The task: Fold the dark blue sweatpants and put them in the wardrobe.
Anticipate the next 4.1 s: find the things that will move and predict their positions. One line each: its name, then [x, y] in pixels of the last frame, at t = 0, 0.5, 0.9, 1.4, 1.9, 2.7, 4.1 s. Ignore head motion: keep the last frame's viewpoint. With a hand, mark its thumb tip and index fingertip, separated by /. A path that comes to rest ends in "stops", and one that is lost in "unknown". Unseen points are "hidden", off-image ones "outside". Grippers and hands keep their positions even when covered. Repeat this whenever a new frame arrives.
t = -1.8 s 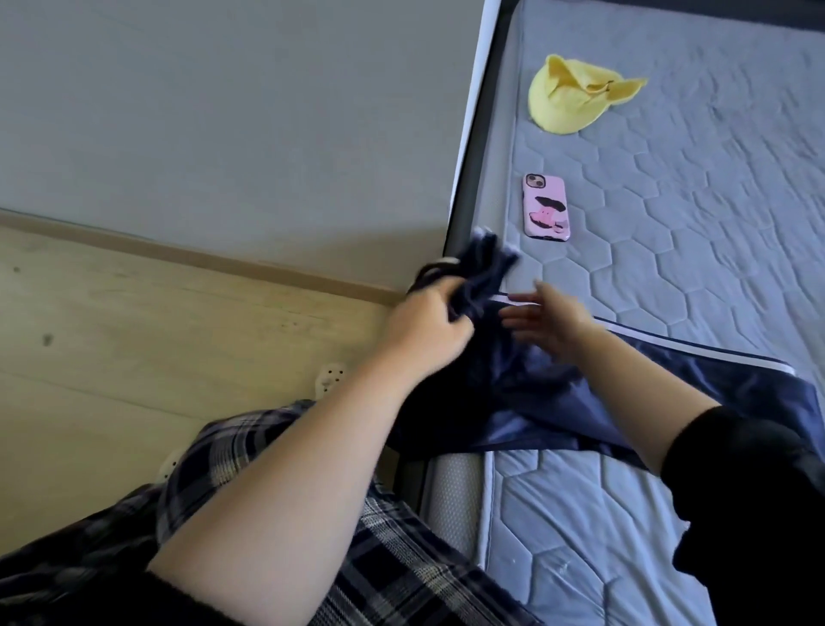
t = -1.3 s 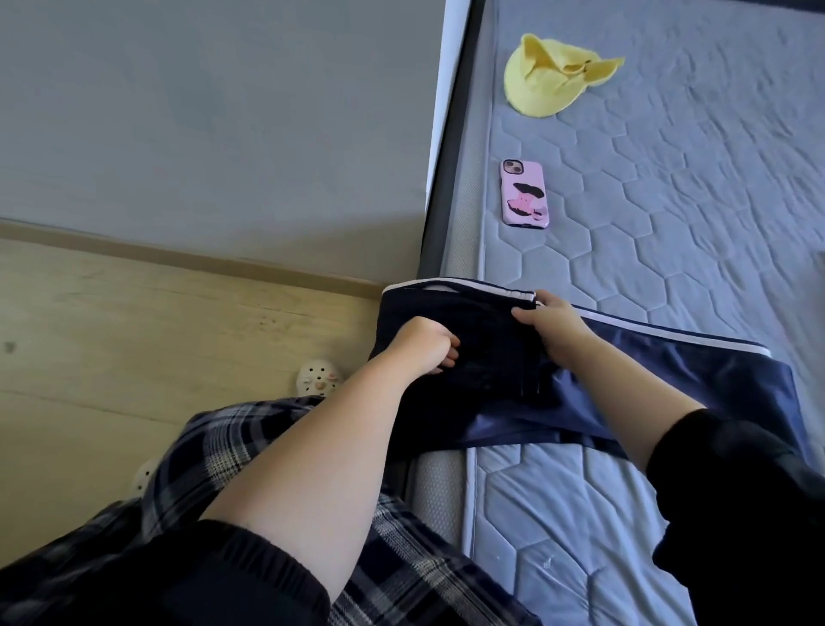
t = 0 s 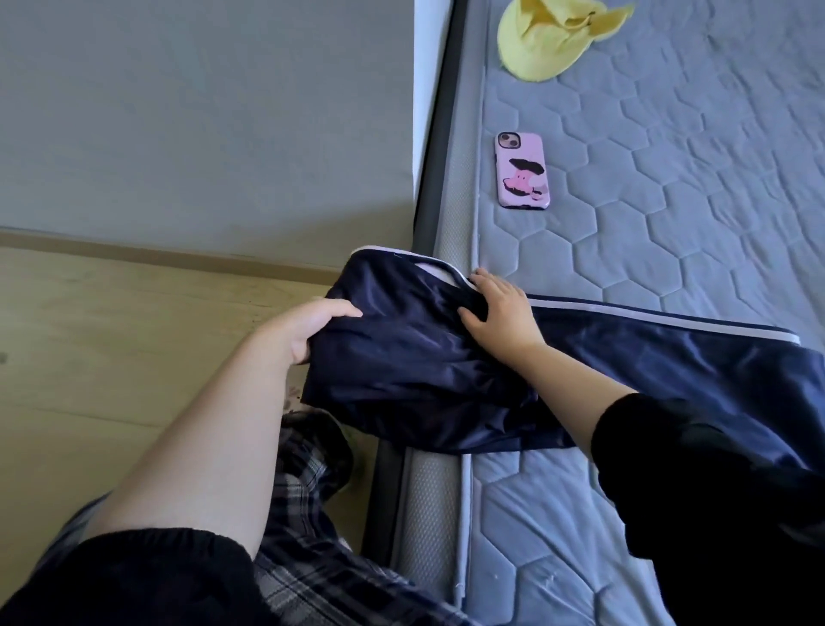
dark blue sweatpants with white stripe: [516, 387] [593, 391] [568, 384] [422, 327] [489, 350] [478, 353] [479, 355]
left hand: [364, 313]/[367, 316] [528, 367]/[539, 339] [439, 329]/[455, 317] [368, 271]/[397, 290] [408, 315]/[405, 316] [382, 308]/[377, 323] [412, 324]/[390, 329]
right hand: [462, 309]/[470, 277] [614, 240]/[578, 277] [525, 296]/[528, 307] [390, 176]/[386, 205] [530, 289]/[512, 298] [497, 317]/[498, 347] [527, 279]/[531, 290]

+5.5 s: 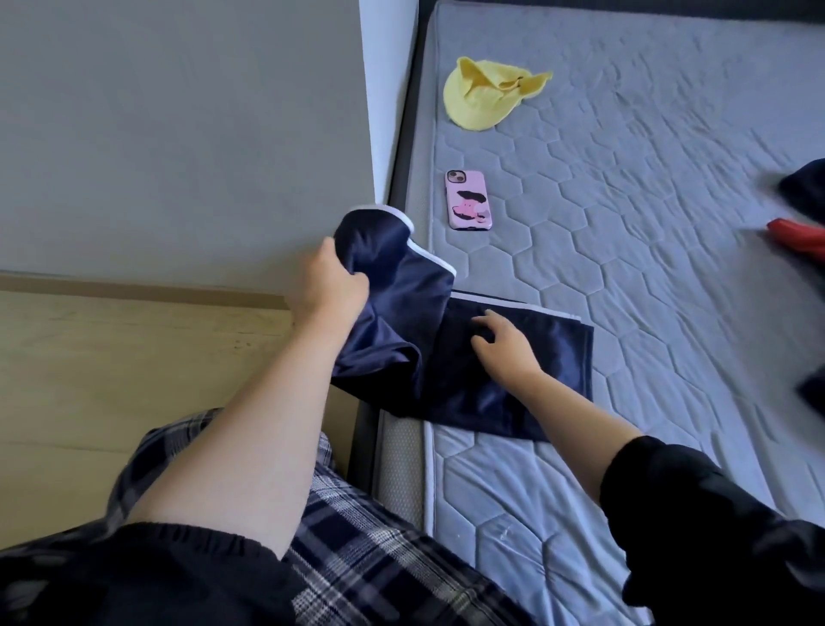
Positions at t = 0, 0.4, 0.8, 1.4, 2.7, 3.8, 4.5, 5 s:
dark blue sweatpants with white stripe: [432, 336] [498, 377] [507, 360] [533, 360] [483, 318] [485, 325] [488, 335] [487, 337]
left hand: [348, 277]/[340, 260] [538, 328]/[520, 283] [440, 324]/[438, 310] [497, 350]/[470, 338] [405, 344]/[428, 343] [401, 391]/[391, 395] [422, 308]/[407, 282] [432, 274]/[426, 270]
right hand: [477, 338]/[475, 320] [595, 332]/[605, 341] [571, 309]/[568, 342] [561, 342]/[572, 356] [546, 374]/[534, 366] [437, 338]/[430, 315] [452, 262]/[458, 232] [477, 270]/[487, 256]

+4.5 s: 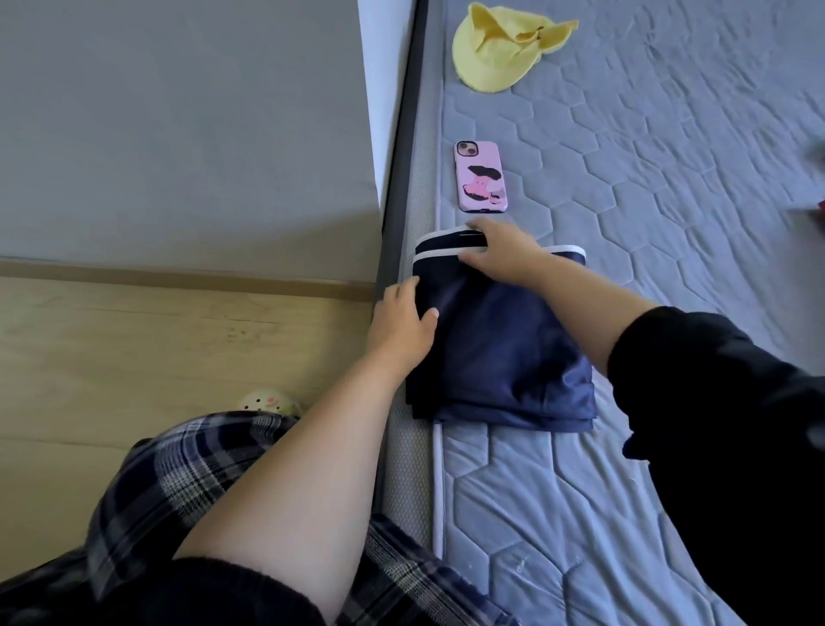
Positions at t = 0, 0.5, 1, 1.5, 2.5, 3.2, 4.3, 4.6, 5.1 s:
dark blue sweatpants with white stripe: [503, 336] [502, 338] [504, 329] [497, 338] [498, 324] [530, 275] [503, 283] [495, 341] [468, 316]
left hand: [430, 306]/[412, 276] [440, 266]/[434, 261] [441, 239]/[430, 242] [425, 272]/[437, 261] [544, 391]/[540, 334] [407, 305]/[423, 289] [390, 250]/[389, 264] [440, 290]/[425, 312] [408, 293]/[421, 299]
right hand: [463, 253]/[470, 217] [491, 262]/[503, 246] [483, 237]/[497, 243] [504, 239]/[492, 234] [566, 306]/[540, 321] [556, 292]/[547, 288] [546, 295]/[530, 286] [540, 295]/[525, 319] [529, 266]/[503, 282]

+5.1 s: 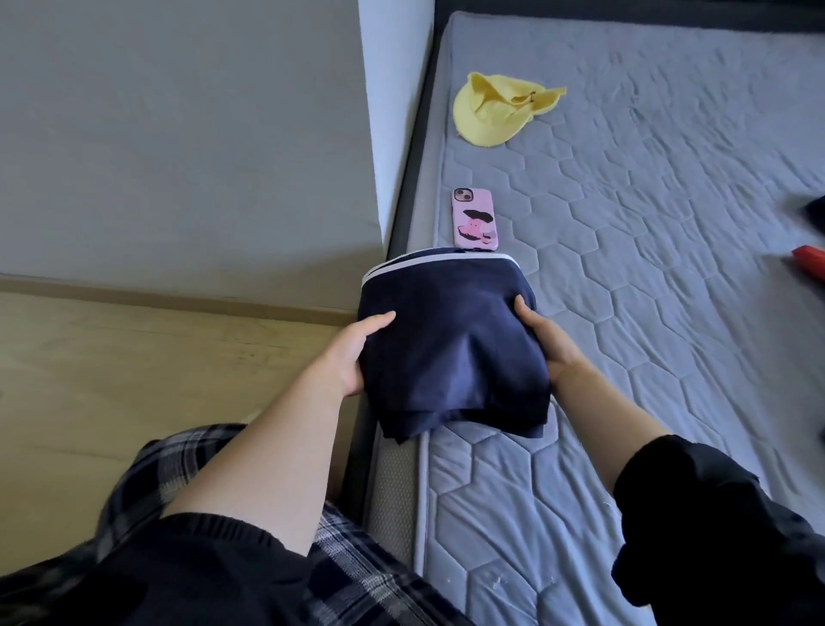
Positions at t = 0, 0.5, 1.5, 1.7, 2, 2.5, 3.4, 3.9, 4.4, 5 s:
dark blue sweatpants with white stripe: [454, 342] [123, 242] hidden hidden hidden hidden hidden hidden hidden hidden
left hand: [400, 319]/[412, 325] [112, 237]/[154, 233] unknown
right hand: [510, 299]/[488, 313] [282, 187]/[253, 200] unknown

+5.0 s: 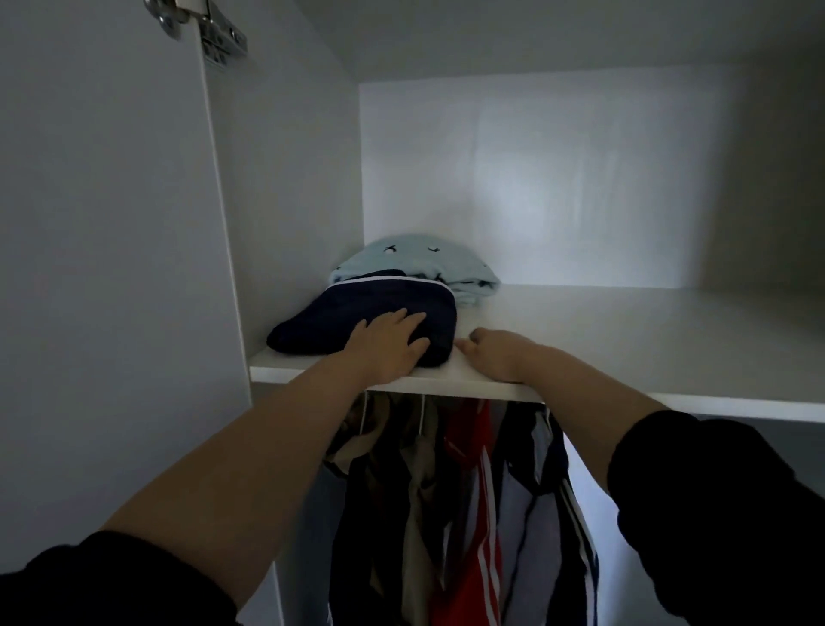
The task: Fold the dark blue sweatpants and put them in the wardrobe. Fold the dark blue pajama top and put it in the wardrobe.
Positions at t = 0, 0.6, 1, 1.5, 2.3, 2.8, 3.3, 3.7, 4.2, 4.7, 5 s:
dark blue sweatpants with white stripe: [374, 318] [434, 378] hidden hidden hidden hidden hidden hidden hidden hidden hidden
left hand: [425, 336]/[420, 311] outside unknown
right hand: [455, 339]/[472, 339] outside unknown

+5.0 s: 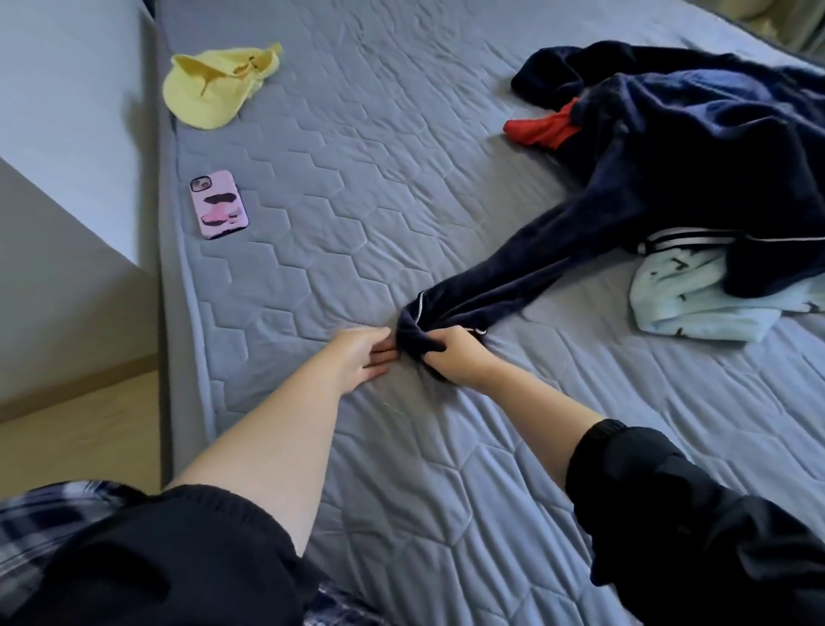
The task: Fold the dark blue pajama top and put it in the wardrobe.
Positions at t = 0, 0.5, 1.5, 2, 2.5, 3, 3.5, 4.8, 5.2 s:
dark blue fleece pajama top: [709, 161] [686, 150] [492, 211] [446, 218] [379, 255] [347, 288] [329, 293] [365, 351] [362, 349]
left hand: [389, 327]/[399, 331] [332, 307]/[335, 306] [81, 338]/[98, 326] [77, 309]/[94, 284] [179, 331]/[186, 319] [182, 311]/[156, 282] [160, 353]/[175, 354] [239, 364]/[235, 328] [190, 324]/[177, 294]
right hand: [429, 353]/[419, 360] [442, 314]/[445, 275] [253, 314]/[256, 253] [199, 245]/[199, 251] [275, 325]/[312, 258] [113, 229]/[110, 211] [276, 339]/[268, 326] [280, 264]/[294, 234] [278, 274]/[287, 273]

